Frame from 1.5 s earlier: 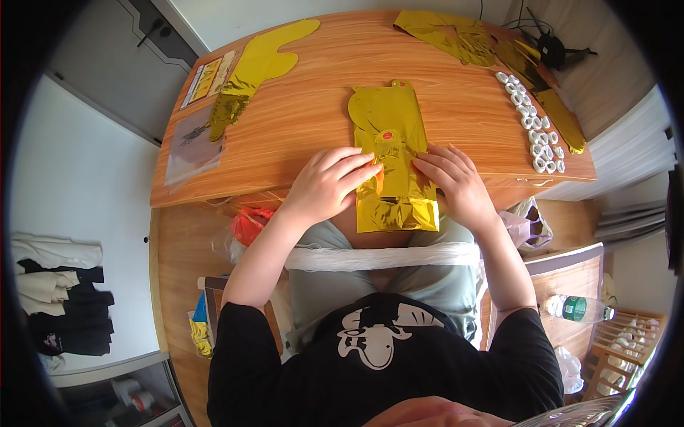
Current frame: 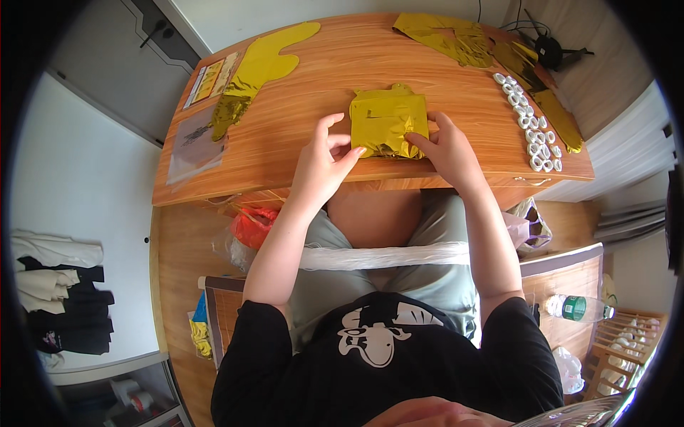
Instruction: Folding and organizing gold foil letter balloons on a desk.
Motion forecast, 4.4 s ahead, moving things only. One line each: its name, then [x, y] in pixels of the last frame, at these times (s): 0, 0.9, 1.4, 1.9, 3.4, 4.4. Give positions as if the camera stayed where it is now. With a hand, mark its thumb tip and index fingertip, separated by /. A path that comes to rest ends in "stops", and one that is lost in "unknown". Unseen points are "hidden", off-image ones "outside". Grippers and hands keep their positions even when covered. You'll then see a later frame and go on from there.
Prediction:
left hand: [361, 151]/[342, 120] [392, 144]/[400, 111] [393, 149]/[401, 112] [395, 157]/[400, 113] [354, 152]/[345, 94] [393, 119]/[388, 96]
right hand: [411, 138]/[424, 122] [411, 135]/[430, 108] [425, 152]/[436, 134] [418, 134]/[425, 112] [379, 134]/[396, 99] [394, 112]/[394, 91]

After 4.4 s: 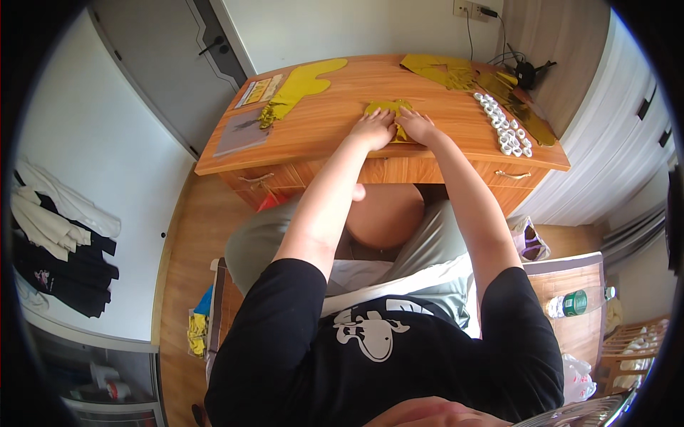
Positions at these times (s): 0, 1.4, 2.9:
left hand: [394, 124]/[391, 110] [350, 157]/[362, 143] [403, 131]/[388, 112]
right hand: [393, 118]/[395, 106] [375, 133]/[388, 112] [409, 118]/[409, 106]

